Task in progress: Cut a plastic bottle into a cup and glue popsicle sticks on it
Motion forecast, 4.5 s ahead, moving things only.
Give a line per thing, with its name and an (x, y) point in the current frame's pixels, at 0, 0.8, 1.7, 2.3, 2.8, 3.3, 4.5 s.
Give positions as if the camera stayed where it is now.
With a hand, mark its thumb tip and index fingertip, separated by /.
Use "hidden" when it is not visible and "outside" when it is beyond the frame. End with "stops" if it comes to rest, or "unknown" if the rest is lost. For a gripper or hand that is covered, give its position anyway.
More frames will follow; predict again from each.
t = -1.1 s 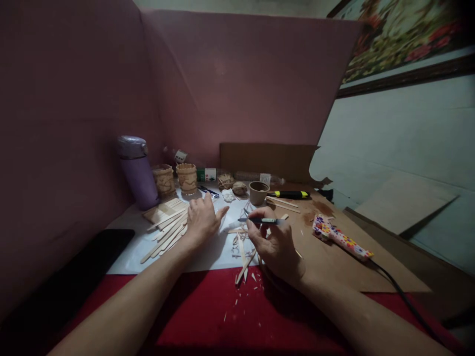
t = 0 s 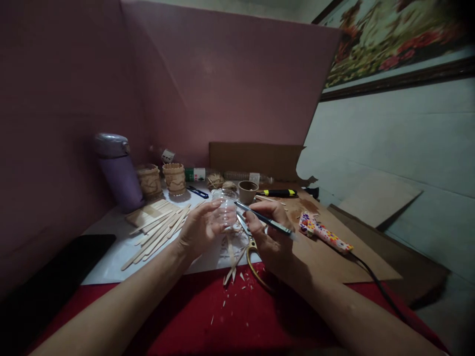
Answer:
left hand: (223, 204)/(225, 200) (233, 210)/(234, 203) (235, 214)/(231, 202) (236, 214)/(230, 202) (237, 214)/(232, 202) (236, 214)/(231, 201) (231, 203)/(231, 201)

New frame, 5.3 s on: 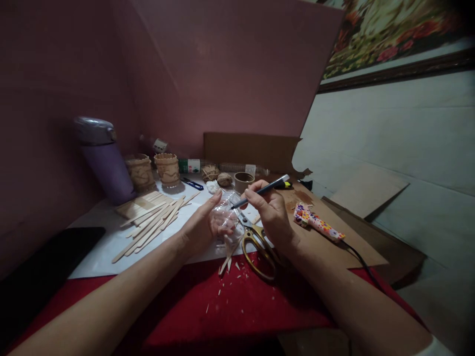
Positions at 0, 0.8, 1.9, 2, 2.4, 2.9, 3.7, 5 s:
clear plastic bottle cup: (225, 215) (225, 215) (218, 206) (219, 206) (222, 213) (224, 213) (224, 214) (225, 220)
left hand: (223, 190)/(235, 201) (225, 191)/(238, 199) (214, 187)/(220, 193) (213, 188)/(220, 194) (220, 191)/(229, 199) (223, 194)/(233, 199) (225, 193)/(233, 200) (236, 208)/(234, 215)
right hand: (246, 190)/(249, 199) (241, 194)/(246, 202) (253, 180)/(255, 196) (254, 180)/(254, 196) (245, 190)/(251, 200) (240, 195)/(245, 204) (239, 195)/(244, 204) (249, 184)/(252, 198)

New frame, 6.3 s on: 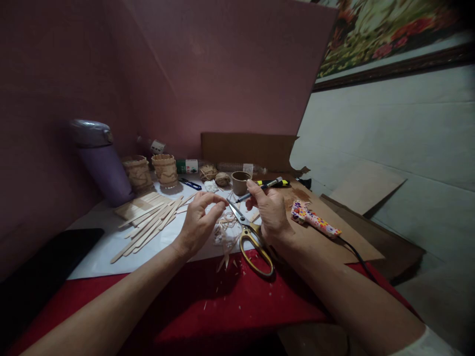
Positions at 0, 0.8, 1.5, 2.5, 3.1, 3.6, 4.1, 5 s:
clear plastic bottle cup: (222, 222) (221, 220) (212, 209) (221, 212) (222, 215) stops
dark pen: (259, 190) (259, 190) (260, 189) (257, 195) (254, 197) stops
left hand: (224, 201)/(227, 208) (221, 200)/(227, 204) (203, 184)/(208, 195) (219, 190)/(225, 198) (221, 192)/(228, 200) stops
right hand: (248, 180)/(249, 196) (246, 180)/(248, 200) (246, 182)/(251, 196) (239, 192)/(245, 203) (234, 195)/(238, 207) (233, 198)/(238, 208) (232, 198)/(237, 208) (236, 194)/(241, 204)

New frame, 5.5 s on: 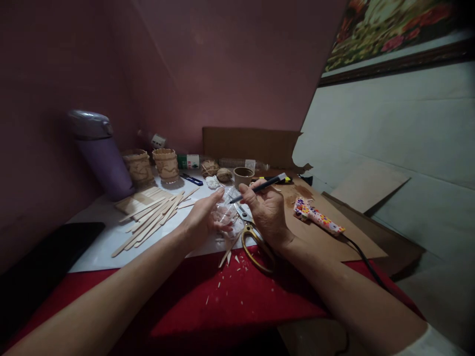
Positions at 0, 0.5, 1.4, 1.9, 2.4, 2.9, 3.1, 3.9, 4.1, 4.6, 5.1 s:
clear plastic bottle cup: (225, 214) (226, 214) (226, 215) (227, 214) (208, 182) (199, 179) (200, 182) (165, 170) (190, 189) (196, 191) hidden
dark pen: (258, 189) (260, 186) (264, 182) (271, 177) (273, 180) (252, 197) (247, 200) (242, 170) (249, 175) (258, 182) (252, 189)
left hand: (226, 189)/(230, 198) (225, 188)/(228, 199) (225, 189)/(228, 200) (226, 189)/(229, 201) (204, 178)/(210, 179) (194, 176)/(198, 175) (193, 177)/(199, 177) (166, 161)/(167, 165) (204, 188)/(189, 187) (220, 213)/(223, 220) (211, 183)/(210, 176)
right hand: (240, 186)/(246, 197) (243, 183)/(248, 195) (248, 177)/(252, 192) (256, 171)/(260, 185) (257, 175)/(260, 180) (242, 193)/(237, 191) (239, 197)/(232, 193) (232, 166)/(234, 171) (240, 167)/(243, 173) (242, 176)/(243, 182) (244, 183)/(243, 189)

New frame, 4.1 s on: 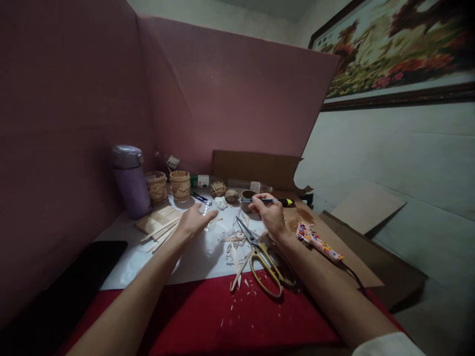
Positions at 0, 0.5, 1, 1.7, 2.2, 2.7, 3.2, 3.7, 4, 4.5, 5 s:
dark pen: (259, 202) (267, 210) (264, 218) (258, 218) (257, 215) (256, 218) (257, 217) (259, 217) (258, 218) (258, 218) (267, 212)
clear pen cap: hidden hidden (223, 209) (231, 213) stops
left hand: (218, 211)/(204, 209) (231, 235)/(235, 242) (227, 209)/(225, 202) (230, 212)/(229, 207) (232, 208)/(228, 210) (231, 207)/(226, 214) (230, 203)/(227, 216) (235, 209)/(231, 216) (237, 211)/(229, 219) (236, 206)/(229, 220) unknown
right hand: (252, 195)/(254, 199) (254, 204)/(254, 207) (257, 213)/(256, 218) (252, 214)/(250, 216) (255, 213)/(253, 214) (252, 215)/(250, 216) (251, 212)/(251, 218) (254, 209)/(254, 219) (250, 212)/(251, 221) (253, 211)/(252, 218) (261, 208)/(260, 214)

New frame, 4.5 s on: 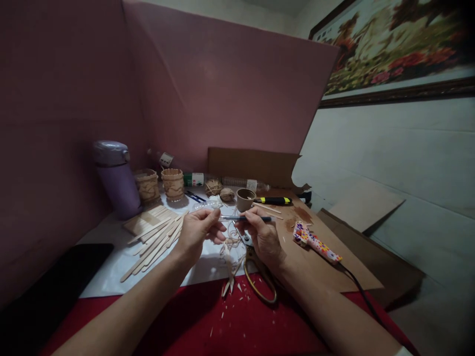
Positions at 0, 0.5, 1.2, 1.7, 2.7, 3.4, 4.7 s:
dark pen: (251, 219) (261, 213) (262, 209) (261, 220) (256, 230) (251, 221) (252, 216)
right hand: (246, 211)/(245, 219) (254, 208)/(254, 215) (262, 201)/(260, 210) (255, 212)/(254, 222) (249, 224)/(246, 233) (245, 214)/(245, 224) (254, 202)/(248, 218)

